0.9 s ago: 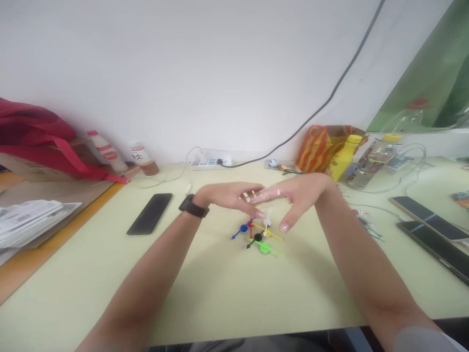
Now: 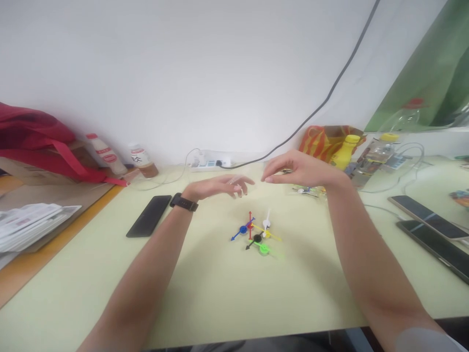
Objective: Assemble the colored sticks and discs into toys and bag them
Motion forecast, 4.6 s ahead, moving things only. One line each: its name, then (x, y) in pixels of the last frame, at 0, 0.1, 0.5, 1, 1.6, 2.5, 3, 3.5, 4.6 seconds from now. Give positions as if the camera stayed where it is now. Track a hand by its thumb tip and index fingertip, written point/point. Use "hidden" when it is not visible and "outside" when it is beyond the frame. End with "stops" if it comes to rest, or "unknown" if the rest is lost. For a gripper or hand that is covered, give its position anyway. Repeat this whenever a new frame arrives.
clear plastic bag: (242, 184) (240, 184) (239, 185) (235, 186) (238, 187) (243, 191) (245, 192) (240, 189) (233, 192)
white arrow spinner: (267, 223) (267, 223) (267, 223) (275, 207) (266, 165) (262, 175) (258, 184) (235, 194) (228, 197)
blue arrow spinner: (243, 230) (243, 230) (243, 230) (243, 230) (243, 230) (243, 230) (243, 230) (243, 230) (244, 204)
left hand: (243, 191)/(255, 186) (242, 193)/(253, 185) (238, 196)/(245, 185) (237, 194)/(246, 183) (238, 188)/(248, 189) (245, 189)/(255, 190) (246, 189)/(256, 192) (237, 182)/(250, 186) (231, 183)/(243, 189)
right hand: (270, 184)/(266, 186) (272, 180)/(266, 182) (277, 217)/(268, 213) (279, 200)/(279, 200) (277, 160)/(277, 161) (267, 171)/(265, 171) (264, 175)/(262, 175) (270, 196)/(265, 196) (253, 200)/(251, 203)

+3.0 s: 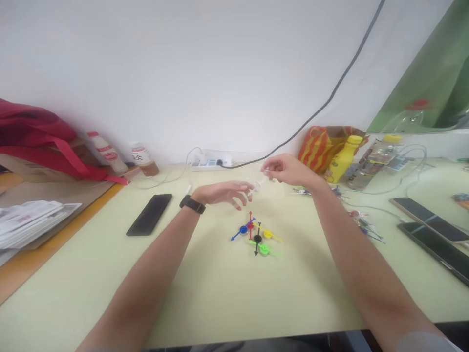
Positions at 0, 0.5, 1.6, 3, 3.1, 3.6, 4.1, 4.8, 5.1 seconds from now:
clear plastic bag: (245, 192) (241, 188) (234, 191) (245, 190) (246, 189) (248, 189) stops
white arrow spinner: (259, 184) (235, 193) (228, 196) (239, 199) stops
blue arrow spinner: (243, 230) (243, 230) (244, 203) (254, 175) (253, 180) (251, 190) (252, 193) stops
left hand: (247, 188)/(257, 192) (238, 182)/(251, 186) (231, 182)/(244, 188) (245, 184)/(258, 185) (246, 183)/(258, 185) (247, 183)/(261, 183) (251, 190)/(263, 186) (252, 193)/(263, 188) (253, 194)/(264, 188)
right hand: (265, 175)/(263, 175) (270, 195)/(266, 196) (253, 200)/(251, 202) (266, 166)/(262, 164) (264, 168)/(260, 167) (260, 170)/(259, 175) (267, 176)/(269, 182) (268, 191)/(271, 190) (268, 186)/(271, 186)

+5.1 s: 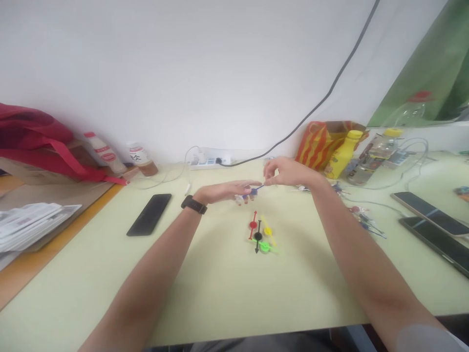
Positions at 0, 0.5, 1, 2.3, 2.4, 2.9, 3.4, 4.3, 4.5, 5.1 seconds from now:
clear plastic bag: (249, 191) (248, 189) (248, 189) (239, 184) (238, 183) (240, 184) (246, 187) (245, 185) (248, 180) (233, 168)
white arrow spinner: (240, 198) (240, 198) (240, 198) (230, 193) (230, 192) (231, 193) hidden hidden hidden hidden
blue arrow spinner: (254, 191) (250, 188) (247, 191) (235, 188) (236, 187) (236, 188) (244, 191) (243, 188) (239, 181) (231, 175)
red arrow spinner: (253, 225) (253, 225) (253, 225) (266, 176) (269, 165) (266, 157) (249, 182) (242, 199) (241, 191) (237, 182)
left hand: (252, 192)/(263, 186) (252, 190)/(264, 184) (252, 187)/(263, 181) (240, 180)/(250, 177) (240, 180)/(250, 178) (238, 177)/(251, 177) (248, 182)/(262, 183) (243, 176)/(259, 188) (245, 190)/(252, 186) (245, 177)/(243, 175)
right hand: (267, 184)/(270, 184) (262, 181)/(267, 182) (259, 179)/(265, 177) (269, 166)/(273, 170) (275, 156)/(278, 161) (278, 161)/(273, 160) (255, 176)/(254, 173) (263, 164)/(260, 170) (268, 159)/(263, 156) (251, 228)/(252, 227)

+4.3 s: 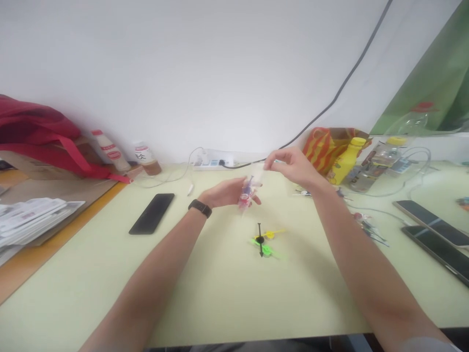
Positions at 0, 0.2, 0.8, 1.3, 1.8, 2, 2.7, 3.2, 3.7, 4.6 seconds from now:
clear plastic bag: (251, 187) (253, 182) (238, 170) (245, 181) (250, 181) (251, 181) (254, 182) (251, 184) stops
blue arrow spinner: (248, 190) (244, 183) (235, 177) (242, 188) (247, 191) (248, 191) (250, 189) (250, 189) (250, 191) (248, 193)
red arrow spinner: (247, 200) (246, 192) (242, 184) hidden hidden hidden hidden hidden hidden hidden
black arrow spinner: (260, 240) (260, 240) (265, 239) (259, 187) (266, 161) (265, 160) (256, 186) hidden hidden hidden
yellow arrow spinner: (270, 235) (270, 235) (270, 235) (270, 235) (270, 235) (270, 235) (270, 235) (271, 232) (261, 166) (256, 187)
left hand: (249, 178)/(263, 190) (250, 192)/(256, 188) (250, 179)/(247, 177) (259, 199)/(256, 193) (262, 201)/(258, 194) (262, 201)/(258, 194) (264, 196)/(260, 189) (262, 196)/(256, 195) (263, 197)/(257, 195) (261, 196)/(257, 188)
right hand: (269, 167)/(266, 172) (274, 162)/(268, 159) (254, 231)/(255, 229) (269, 176)/(264, 174) (277, 152)/(271, 151) (276, 153)/(269, 152) (273, 178)/(273, 181) (269, 222)/(268, 221) (274, 161)/(271, 160) (256, 228)/(256, 224)

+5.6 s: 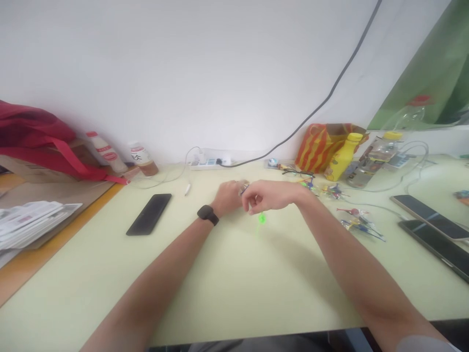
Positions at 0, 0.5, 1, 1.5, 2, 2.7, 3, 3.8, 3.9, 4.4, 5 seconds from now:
clear plastic bag: (245, 184) (248, 188) (249, 188) (251, 190) (252, 191) (253, 192) (253, 192) (252, 190) (252, 190) (250, 192) (249, 195)
blue arrow spinner: (244, 192) (243, 191) (243, 192) (244, 194) (246, 194) (248, 196) (248, 196) (246, 195) (246, 196) (247, 197) (250, 201)
yellow arrow spinner: (250, 189) (249, 189) (248, 189) hidden hidden hidden hidden (258, 196) (258, 196) (256, 197) (261, 202)
green arrow spinner: (262, 218) (255, 194) (263, 171) (267, 179) (269, 180) (270, 182) (269, 182) (259, 172) (257, 173) (247, 189) (248, 197)
left hand: (247, 200)/(247, 195) (253, 199)/(244, 195) (254, 198)/(242, 197) (255, 199)/(243, 196) (256, 200)/(245, 196) (257, 200)/(246, 197) (256, 200)/(246, 196) (260, 203)/(249, 202) (260, 205)/(250, 202) stops
right hand: (253, 214)/(249, 215) (261, 192)/(258, 193) (268, 168)/(264, 171) (271, 170)/(263, 172) (272, 174)/(265, 174) (274, 175)/(266, 177) (274, 175)/(265, 175) (266, 168)/(257, 169) (265, 169)/(256, 171) (254, 183)/(250, 185) (254, 196)/(256, 195)

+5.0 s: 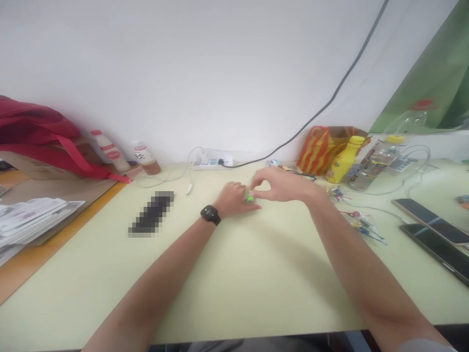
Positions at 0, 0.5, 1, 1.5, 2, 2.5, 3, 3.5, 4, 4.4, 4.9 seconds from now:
clear plastic bag: (251, 196) (260, 203) (259, 221) (257, 227) (255, 229) (256, 233) (259, 242) (256, 242) (250, 235) (247, 233) (253, 240)
blue arrow spinner: (251, 201) (254, 205) (253, 229) (253, 233) (250, 234) (251, 238) (250, 245) (248, 250) (243, 237) (239, 233) (243, 246)
red arrow spinner: hidden hidden (260, 233) (259, 237) (258, 237) (258, 240) (257, 250) (257, 255) (247, 247) (242, 243) (250, 252)
yellow arrow spinner: (263, 202) (268, 208) (270, 228) hidden hidden hidden (270, 248) (269, 245) (261, 241) (255, 239) (265, 247)
green arrow spinner: (250, 198) (256, 201) (252, 221) (255, 225) (254, 228) (256, 231) (258, 236) (255, 234) (249, 230) (244, 227) (254, 234)
left hand: (260, 208)/(247, 200) (266, 194)/(265, 197) (249, 215)/(253, 215) (246, 216)/(251, 218) (250, 222)/(252, 223) (249, 222)/(251, 224) (251, 225)/(252, 227) (253, 221)/(255, 218) (249, 212)/(249, 217) (242, 206)/(242, 210) (247, 211)/(249, 210)
right hand: (256, 196)/(258, 195) (266, 174)/(264, 170) (270, 203)/(268, 208) (266, 216)/(265, 204) (262, 219)/(261, 220) (260, 223)/(267, 226) (262, 226)/(275, 232) (261, 219)/(260, 204) (258, 224)/(258, 206) (265, 220)/(262, 206) (260, 212)/(259, 216)

